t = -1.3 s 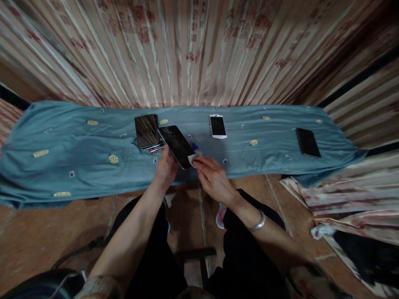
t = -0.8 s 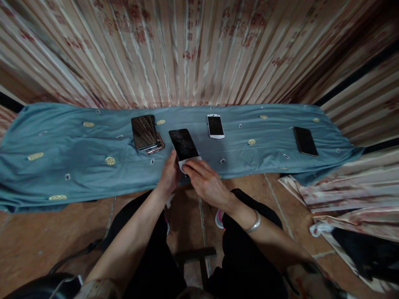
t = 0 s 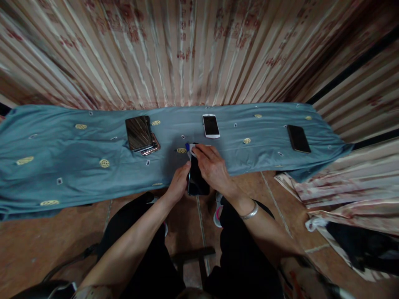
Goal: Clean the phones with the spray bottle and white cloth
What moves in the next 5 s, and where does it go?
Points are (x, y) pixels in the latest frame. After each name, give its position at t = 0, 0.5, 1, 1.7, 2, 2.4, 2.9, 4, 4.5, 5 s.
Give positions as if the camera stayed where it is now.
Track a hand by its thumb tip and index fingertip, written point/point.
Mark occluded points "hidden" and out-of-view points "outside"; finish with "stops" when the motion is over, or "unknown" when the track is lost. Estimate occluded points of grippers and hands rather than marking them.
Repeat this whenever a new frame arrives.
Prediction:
black phone with cracked screen: (198, 170) (196, 168) (191, 162) (184, 149) (187, 146) (193, 143) (201, 139) (215, 123) stops
white cloth: (192, 150) (199, 145) (196, 149) (193, 158) (199, 158) (213, 170) (219, 167) (222, 142) stops
left hand: (191, 161)/(194, 171) (189, 159)/(194, 167) (182, 153)/(190, 160) (173, 141)/(181, 145) (176, 139)/(184, 141) (181, 136)/(187, 136) (191, 134)/(199, 135) (202, 136)/(205, 130) stops
right hand: (199, 157)/(187, 149) (206, 153)/(196, 144) (204, 156)/(193, 149) (201, 166)/(190, 160) (206, 164)/(197, 159) (211, 158)/(210, 160) (213, 154)/(216, 157) (221, 133)/(223, 134) (219, 133)/(220, 134) (219, 134)/(223, 141)

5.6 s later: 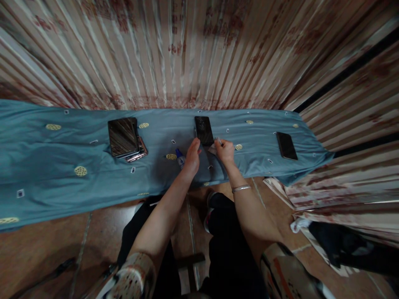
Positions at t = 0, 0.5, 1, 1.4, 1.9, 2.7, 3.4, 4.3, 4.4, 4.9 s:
white cloth: (211, 149) (207, 150) (179, 161) (160, 165) (152, 163) (155, 166) (157, 167) (162, 165) (162, 164) (157, 164)
small spray bottle with blue cap: (181, 159) (181, 159) (181, 159) (181, 159) (181, 162) (169, 175) (169, 173) hidden hidden hidden
left hand: (197, 142)/(199, 136) (197, 143)/(197, 137) (181, 152)/(179, 157) (157, 157)/(159, 161) (146, 156)/(148, 158) (152, 158)/(156, 162) (155, 160)/(159, 163) (153, 157)/(157, 158) (153, 156)/(158, 159) (147, 153)/(153, 157)
right hand: (215, 141)/(216, 149) (212, 136)/(212, 147) (181, 150)/(180, 160) (186, 150)/(183, 149) (178, 162)/(176, 154) (167, 174)/(161, 156) (168, 174)/(161, 161) (177, 158)/(172, 150) (173, 157)/(169, 155) (160, 162)/(164, 163)

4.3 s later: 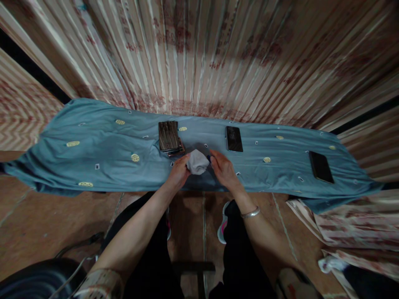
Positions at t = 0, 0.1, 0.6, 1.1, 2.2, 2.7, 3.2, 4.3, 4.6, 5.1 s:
white cloth: (198, 162) (198, 162) (195, 160) (192, 150) (182, 145) (188, 149) (196, 154) (207, 152) (207, 151) (211, 143)
glossy black phone: (169, 135) (169, 135) (169, 135) (169, 135) (169, 136) (170, 141) (179, 144) (195, 151) (195, 153) (202, 160)
left hand: (191, 154)/(195, 156) (192, 154)/(195, 156) (190, 150)/(193, 154) (163, 140)/(165, 139) (161, 141)/(158, 136) (162, 142)/(161, 139) (170, 147)/(171, 139) (187, 149)/(190, 143) (190, 152)/(189, 144) (197, 156)/(201, 151)
right hand: (211, 158)/(206, 151) (210, 157)/(204, 155) (200, 158)/(201, 161) (198, 143)/(199, 149) (182, 139)/(185, 147) unknown

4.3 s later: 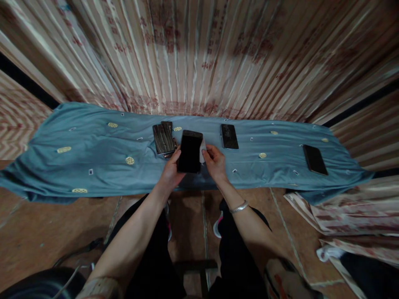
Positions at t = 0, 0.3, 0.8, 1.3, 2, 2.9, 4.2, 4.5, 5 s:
white cloth: (203, 151) (202, 151) (206, 142) (200, 140) (187, 159) (189, 162) (208, 148) (211, 154) (205, 147)
glossy black phone: (190, 151) (191, 153) (198, 159) (199, 165) (195, 152) (200, 153) (201, 165) (199, 159) (198, 153)
left hand: (183, 150)/(185, 143) (185, 152)/(184, 144) (193, 155)/(197, 150) (187, 153)/(202, 153) (176, 147)/(191, 155) (181, 152)/(198, 155) (195, 157)/(203, 154) (190, 155)/(197, 150) (188, 151)/(193, 145)
right hand: (202, 150)/(202, 147) (202, 149)/(201, 146) (208, 146)/(204, 142) (207, 148)/(198, 141) (192, 170)/(179, 166) (192, 168)/(184, 162) (211, 143)/(204, 140) (214, 145)/(208, 144) (209, 141)/(208, 142)

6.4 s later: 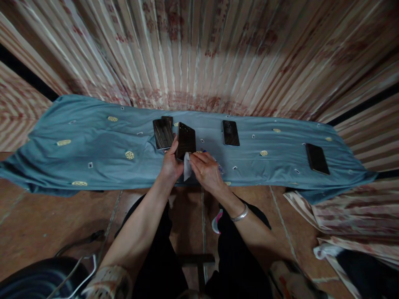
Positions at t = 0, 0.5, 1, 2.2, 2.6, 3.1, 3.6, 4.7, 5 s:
white cloth: (187, 165) (184, 165) (190, 153) (202, 143) (198, 145) (189, 153) (184, 163) (184, 161) (188, 143)
glossy black phone: (185, 142) (189, 143) (194, 148) (195, 150) (191, 147) (185, 144) (181, 144) (190, 143) (193, 148)
left hand: (178, 141)/(180, 133) (179, 141)/(184, 138) (185, 147)/(192, 143) (191, 147)/(194, 139) (186, 145)/(189, 137) (178, 142)/(180, 133) (174, 142)/(177, 136) (178, 142)/(189, 142) unknown
right hand: (190, 161)/(184, 156) (186, 162)/(179, 154) (193, 152)/(188, 142) (205, 142)/(202, 132) (201, 146)/(196, 136) (192, 156)/(187, 146) (184, 165)/(181, 154) (184, 158)/(180, 148) (190, 150)/(187, 140)

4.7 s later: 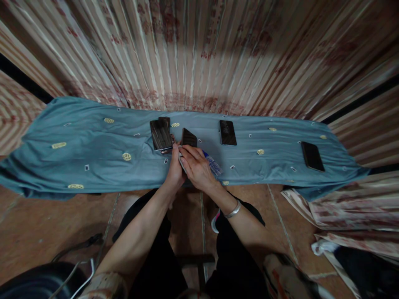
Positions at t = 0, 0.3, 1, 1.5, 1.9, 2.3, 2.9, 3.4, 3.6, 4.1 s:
white cloth: (181, 161) (186, 144) (200, 140) (202, 139) (207, 142) (206, 144) (201, 144) (194, 152) (191, 157) (188, 165)
glossy black phone: (188, 144) (190, 149) (197, 160) (199, 160) (199, 156) (196, 152) (191, 150) (185, 147) (183, 145) (179, 144)
right hand: (181, 158)/(177, 148) (187, 151)/(184, 141) (201, 141)/(198, 131) (204, 139)/(201, 130) (208, 139)/(204, 133) (207, 140)/(204, 135) (202, 143)/(200, 137) (195, 152)/(191, 147) (191, 156)/(188, 152) (188, 163)/(185, 157)

